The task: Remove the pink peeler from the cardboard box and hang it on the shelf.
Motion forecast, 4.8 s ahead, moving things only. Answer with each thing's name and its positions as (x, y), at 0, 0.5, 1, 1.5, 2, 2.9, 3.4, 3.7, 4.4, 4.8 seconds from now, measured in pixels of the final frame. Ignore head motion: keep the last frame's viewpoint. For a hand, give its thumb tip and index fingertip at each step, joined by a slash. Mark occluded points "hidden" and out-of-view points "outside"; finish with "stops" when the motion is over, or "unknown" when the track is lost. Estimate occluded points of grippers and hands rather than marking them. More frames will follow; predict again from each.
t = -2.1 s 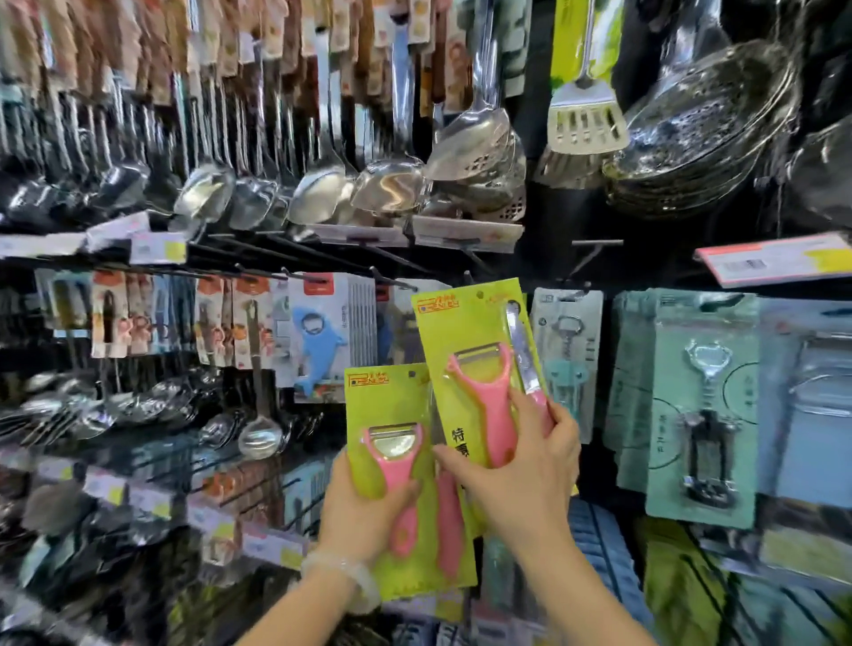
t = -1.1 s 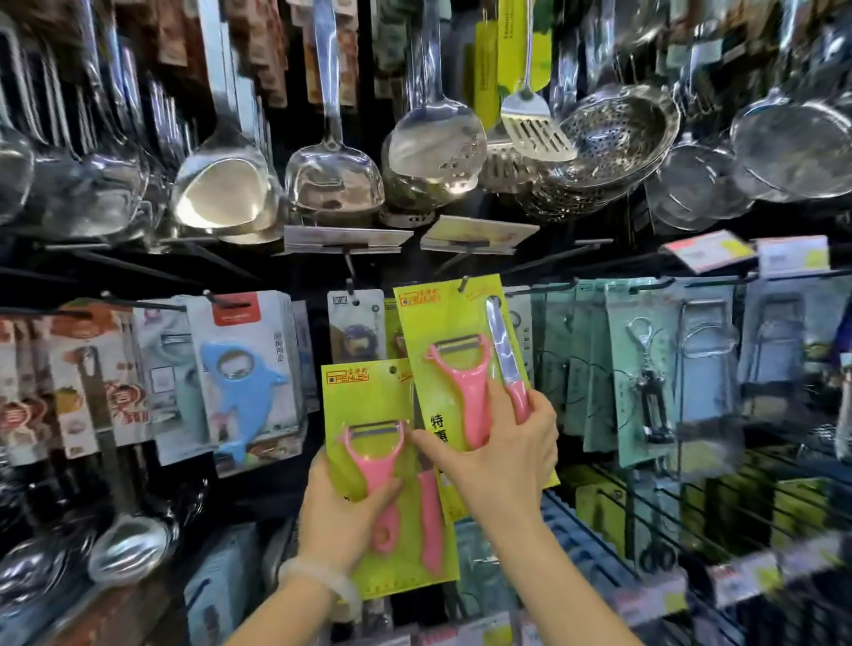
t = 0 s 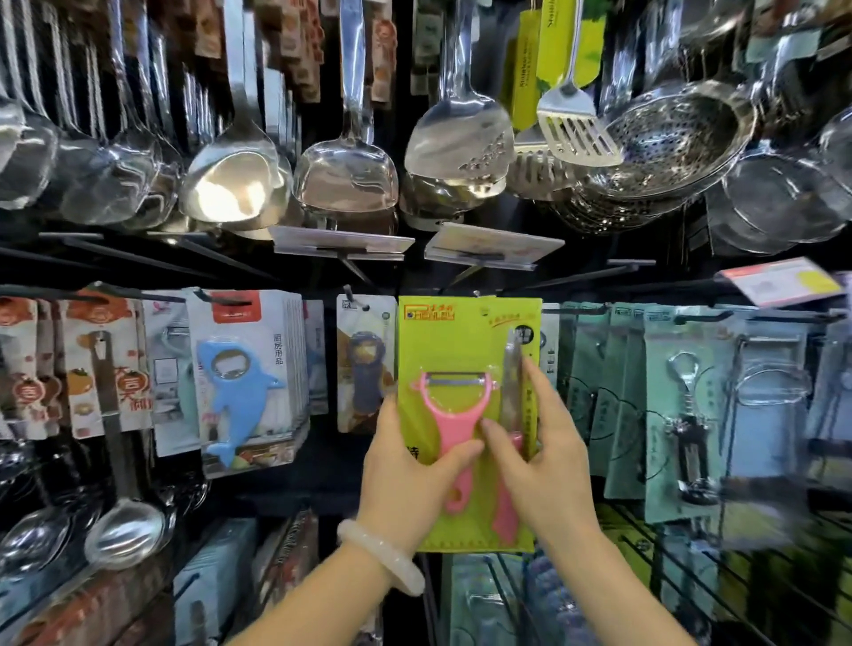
pink peeler and knife pack on green card: (469, 424) (462, 404) (457, 400) (447, 382) stops
left hand: (483, 444)/(432, 379) (483, 417)/(424, 359) (469, 415)/(403, 366) (433, 515)/(363, 464) (466, 578)/(407, 513) unknown
right hand: (480, 421)/(519, 353) (476, 395)/(511, 324) (466, 391)/(493, 331) (469, 474)/(492, 437) (514, 544)/(530, 506) unknown

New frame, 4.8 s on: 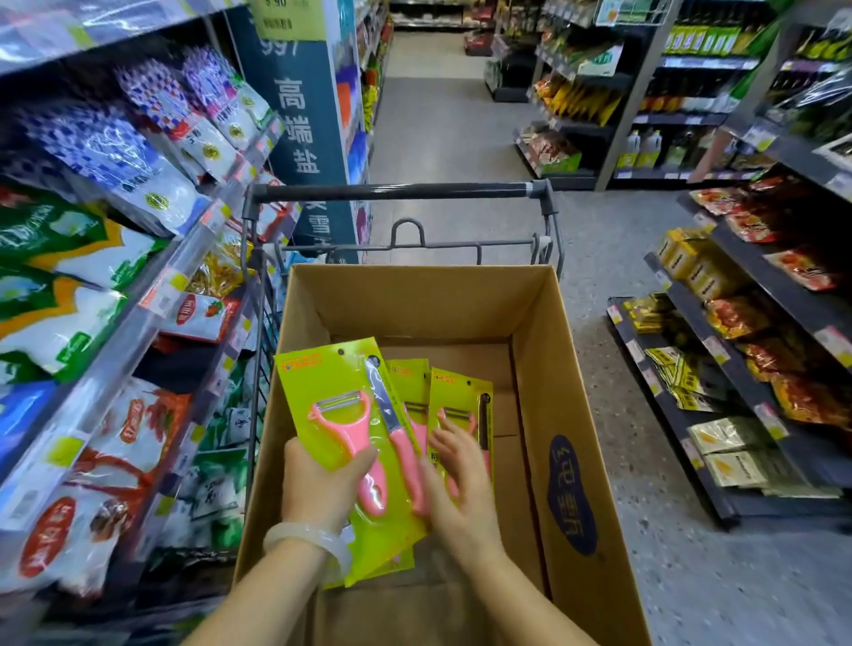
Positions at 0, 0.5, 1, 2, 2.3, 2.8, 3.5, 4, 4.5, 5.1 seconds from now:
pink peeler and knife pack on green card: (357, 453) (327, 482) (267, 532) hidden hidden hidden hidden hidden hidden hidden
pink peeler and knife pack on green card: (461, 429) (455, 444) (370, 611) hidden hidden hidden hidden hidden hidden hidden
left hand: (387, 444)/(344, 440) (344, 485)/(297, 474) (318, 562)/(232, 529) unknown
right hand: (411, 458)/(422, 419) (408, 484)/(462, 467) unknown

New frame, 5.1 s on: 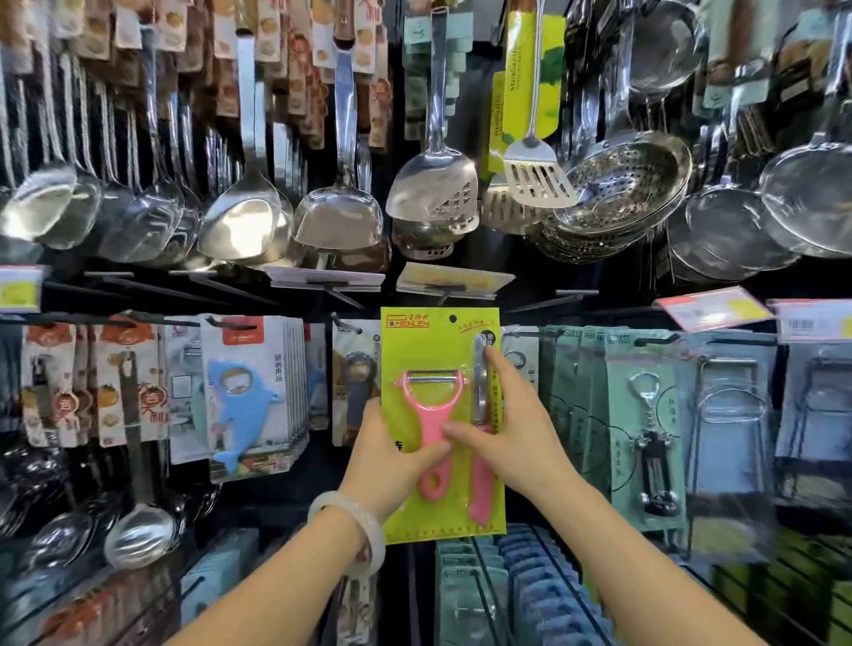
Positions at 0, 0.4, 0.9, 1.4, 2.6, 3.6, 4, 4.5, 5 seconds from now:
pink peeler and knife pack on green card: (442, 424) (437, 428) (425, 410) (411, 400) stops
left hand: (454, 442)/(411, 401) (448, 442)/(405, 409) (428, 462)/(367, 420) (731, 636)/(686, 527) unknown
right hand: (437, 427)/(484, 335) (434, 426)/(471, 346) (445, 430)/(483, 359) outside/(771, 575) unknown

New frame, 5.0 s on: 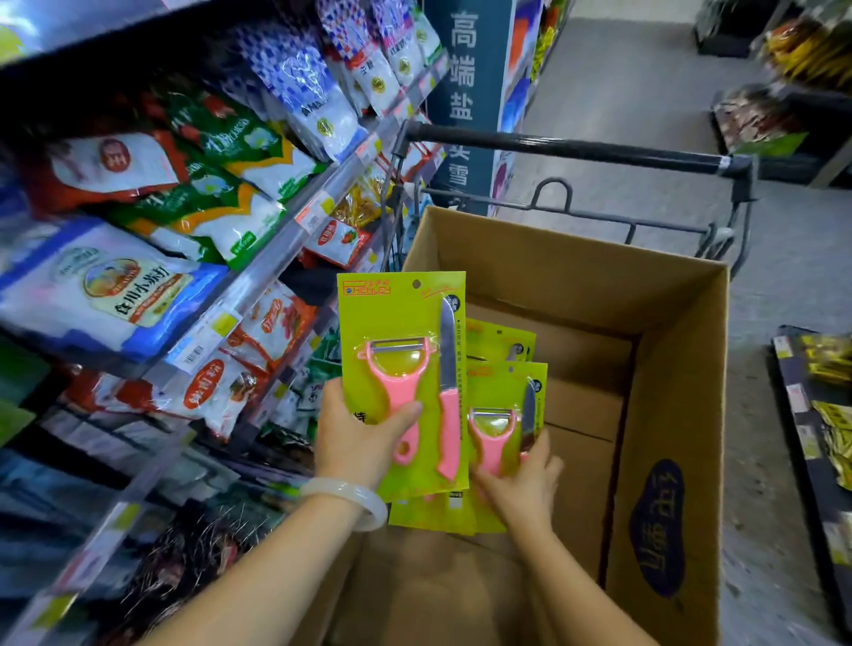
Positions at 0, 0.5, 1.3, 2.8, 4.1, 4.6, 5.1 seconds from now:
pink peeler and knife pack on green card: (403, 384) (260, 403) hidden hidden hidden hidden hidden
pink peeler and knife pack on green card: (503, 440) (439, 347) hidden hidden hidden hidden hidden
left hand: (420, 402)/(377, 381) (292, 418)/(221, 405) unknown
right hand: (472, 469)/(540, 427) (406, 391)/(488, 298) unknown

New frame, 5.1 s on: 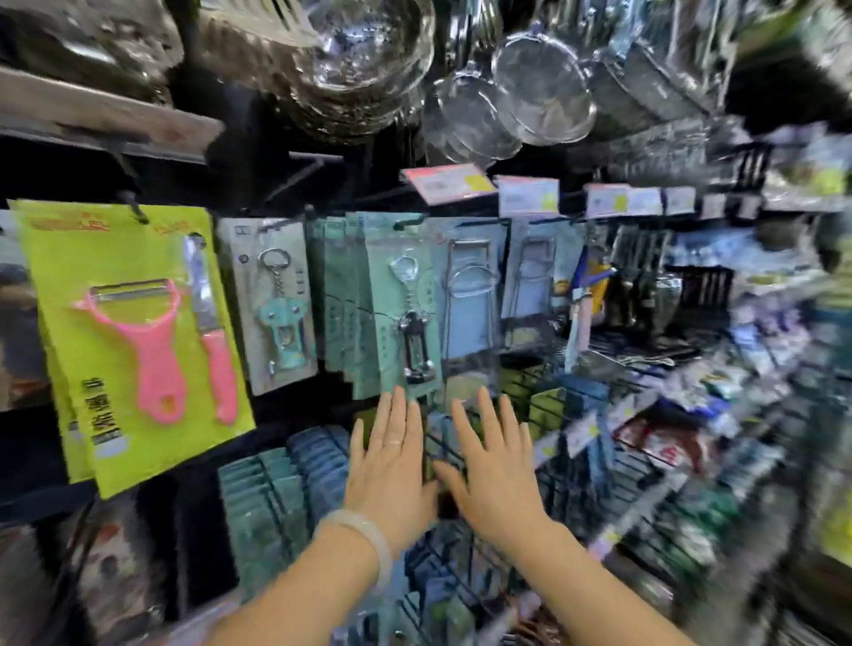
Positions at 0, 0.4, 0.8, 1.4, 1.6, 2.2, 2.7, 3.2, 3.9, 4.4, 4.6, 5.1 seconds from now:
pink peeler and knife pack on green card: hidden outside outside outside outside outside outside outside outside outside (830, 413) (700, 421)
pink peeler and knife pack on green card: hidden hidden hidden hidden hidden hidden outside outside outside outside outside (765, 408)
left hand: (440, 462)/(416, 386) (720, 502)/(688, 427) outside outside outside outside outside outside outside/(828, 427) outside/(818, 413) (849, 423)/(791, 397) (726, 426)/(661, 407)
right hand: (435, 450)/(456, 421) (717, 503)/(741, 463) outside outside outside outside outside outside outside outside outside (745, 421)/(763, 379)

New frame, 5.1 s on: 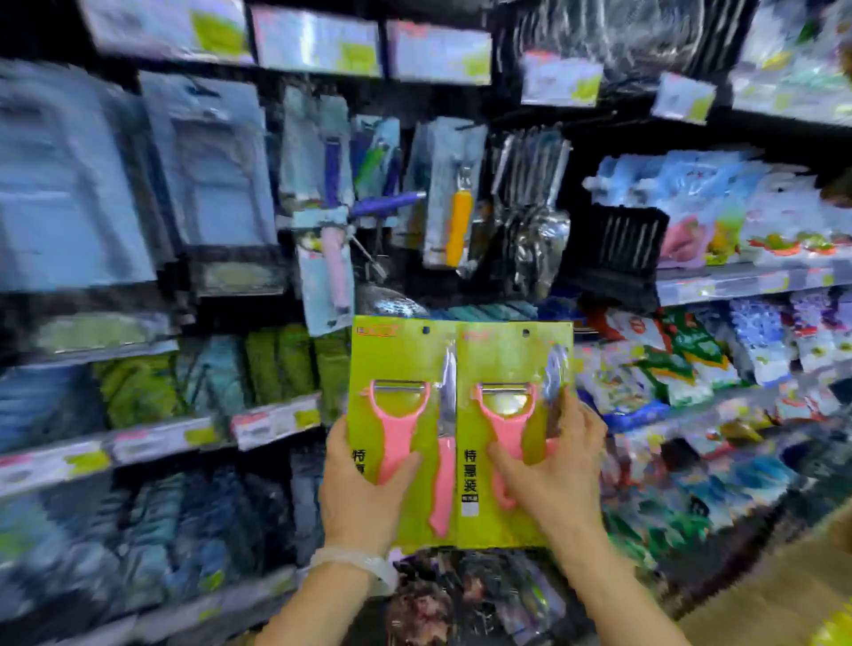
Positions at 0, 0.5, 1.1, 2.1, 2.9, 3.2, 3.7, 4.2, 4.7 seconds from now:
pink peeler and knife pack on green card: (403, 433) outside outside outside outside outside outside outside hidden
pink peeler and knife pack on green card: (514, 433) outside outside outside outside hidden hidden hidden hidden
left hand: (424, 450)/(350, 402) outside unknown
right hand: (483, 446)/(561, 386) outside outside outside outside outside outside outside (52, 535)/(249, 498)

